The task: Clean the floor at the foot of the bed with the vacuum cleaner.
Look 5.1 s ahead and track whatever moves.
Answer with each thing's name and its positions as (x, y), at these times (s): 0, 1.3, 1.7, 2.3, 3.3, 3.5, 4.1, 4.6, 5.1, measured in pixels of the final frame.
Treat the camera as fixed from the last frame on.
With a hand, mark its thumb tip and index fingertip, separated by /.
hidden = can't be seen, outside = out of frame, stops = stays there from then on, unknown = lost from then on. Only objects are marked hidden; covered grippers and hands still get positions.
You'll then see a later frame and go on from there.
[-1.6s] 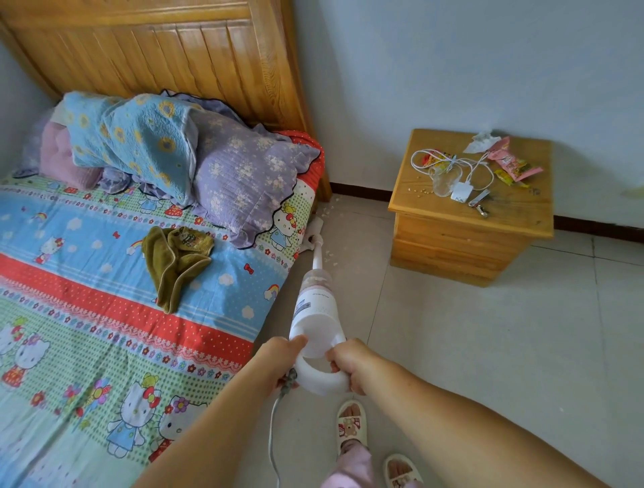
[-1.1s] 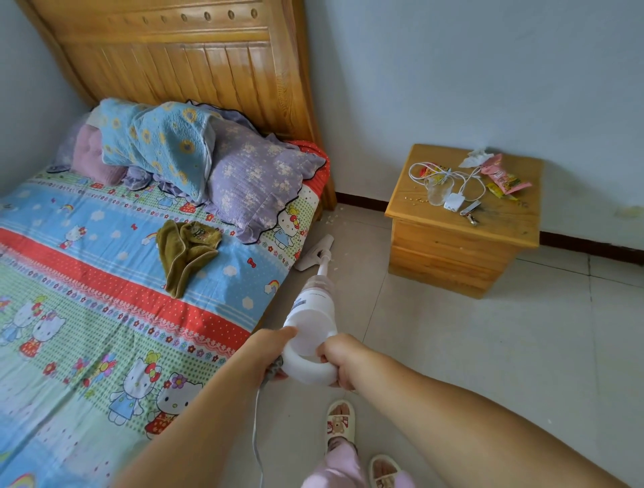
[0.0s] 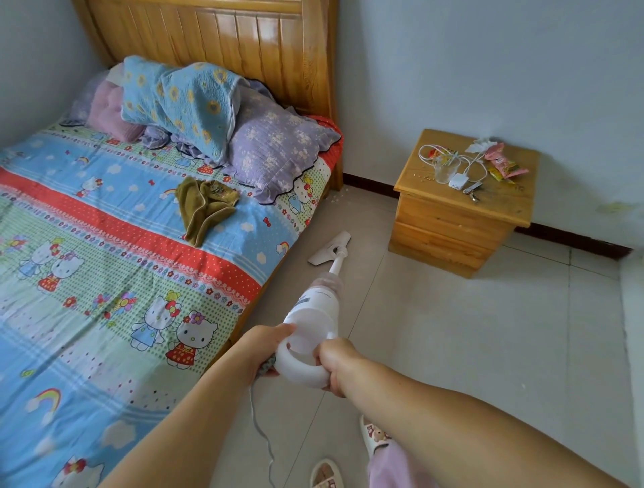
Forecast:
white corded stick vacuum cleaner: (318, 305) (277, 350) (294, 304) (331, 238) (335, 188) (330, 184) (331, 187) (336, 176) (343, 173)
left hand: (297, 325)/(296, 344) (250, 357)/(243, 369) (268, 312)/(262, 328) (311, 248)/(306, 264) (322, 199)/(318, 209) (316, 194)/(311, 204) (317, 200)/(312, 212) (325, 188)/(324, 200) (333, 186)/(331, 198)
right hand: (321, 353)/(318, 346) (263, 410)/(261, 395) (286, 361)/(283, 346) (332, 287)/(323, 279) (338, 232)/(334, 223) (334, 226)/(327, 221) (333, 231)/(329, 223) (343, 208)/(339, 205) (349, 210)/(346, 203)

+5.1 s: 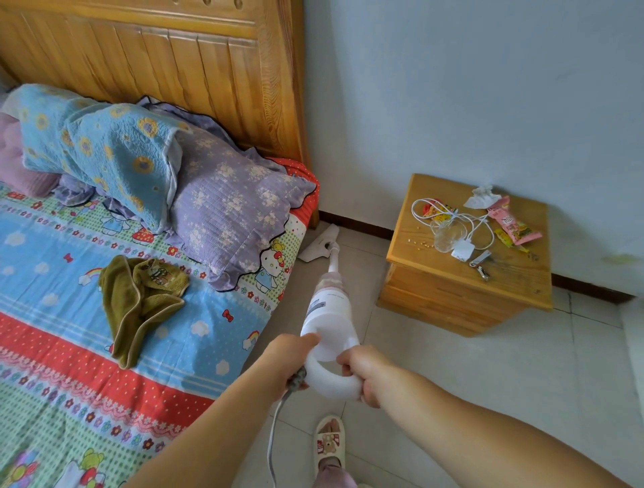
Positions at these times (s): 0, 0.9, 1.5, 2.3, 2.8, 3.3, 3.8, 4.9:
white corded stick vacuum cleaner: (329, 308) (337, 342) outside outside outside hidden hidden hidden
left hand: (317, 334)/(315, 355) (321, 363)/(313, 376) outside outside unknown
right hand: (342, 365)/(338, 363) (337, 400)/(337, 400) outside outside unknown

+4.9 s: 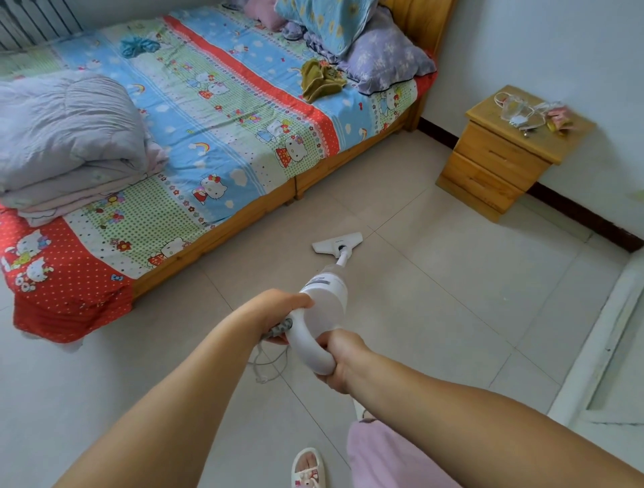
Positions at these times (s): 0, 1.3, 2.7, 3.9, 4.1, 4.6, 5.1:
white corded stick vacuum cleaner: (325, 290) (305, 354) (278, 311) (321, 303) (315, 302) (309, 298) (300, 302)
left hand: (313, 303)/(304, 313) (284, 385)/(276, 385) (256, 329)/(253, 340) (309, 349)/(308, 360) (300, 349)/(301, 358) (303, 353)/(303, 365) (301, 362)/(297, 371)
right hand: (321, 351)/(310, 335) (284, 437)/(278, 426) (276, 376)/(264, 364) (344, 338)/(329, 349) (337, 334)/(321, 347) (329, 318)/(317, 332) (317, 313)/(306, 326)

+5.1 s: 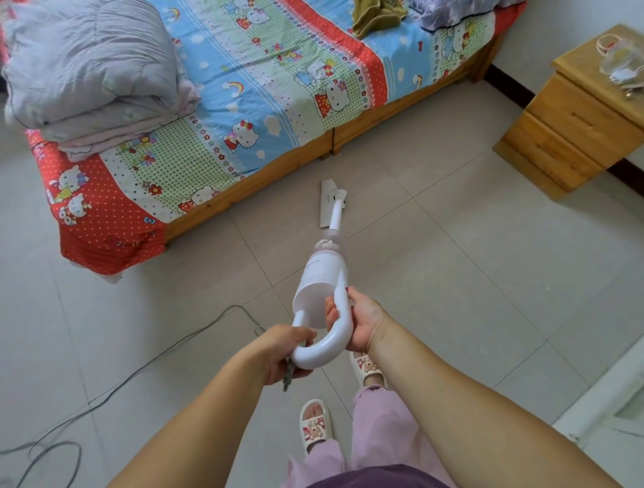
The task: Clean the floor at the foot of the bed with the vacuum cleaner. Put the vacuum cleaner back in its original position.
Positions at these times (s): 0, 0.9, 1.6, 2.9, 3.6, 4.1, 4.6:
white corded stick vacuum cleaner: (322, 275) (322, 272) (324, 253) (172, 194) outside outside outside
left hand: (316, 337)/(312, 344) (316, 337)/(310, 342) (312, 316)/(313, 299) (143, 205)/(131, 196) outside outside outside
right hand: (339, 288)/(326, 303) (344, 279)/(328, 300) (334, 272)/(331, 276) (126, 163)/(144, 150) outside outside outside

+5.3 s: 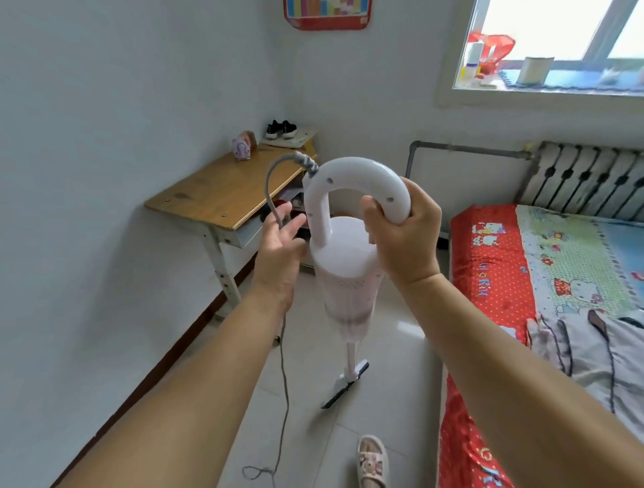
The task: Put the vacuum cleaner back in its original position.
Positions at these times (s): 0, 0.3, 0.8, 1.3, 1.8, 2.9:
white corded stick vacuum cleaner: (348, 274) (368, 174) (364, 109) (366, 96) (391, 91) (410, 96)
left hand: (320, 239)/(296, 203) (350, 147)/(349, 130) (351, 81)/(353, 78) (361, 81)/(360, 73) (393, 76)/(392, 69) (416, 81)/(414, 79)
right hand: (371, 197)/(372, 202) (382, 121)/(380, 126) (375, 64)/(378, 74) (373, 57)/(378, 60) (392, 61)/(391, 57) (426, 70)/(423, 74)

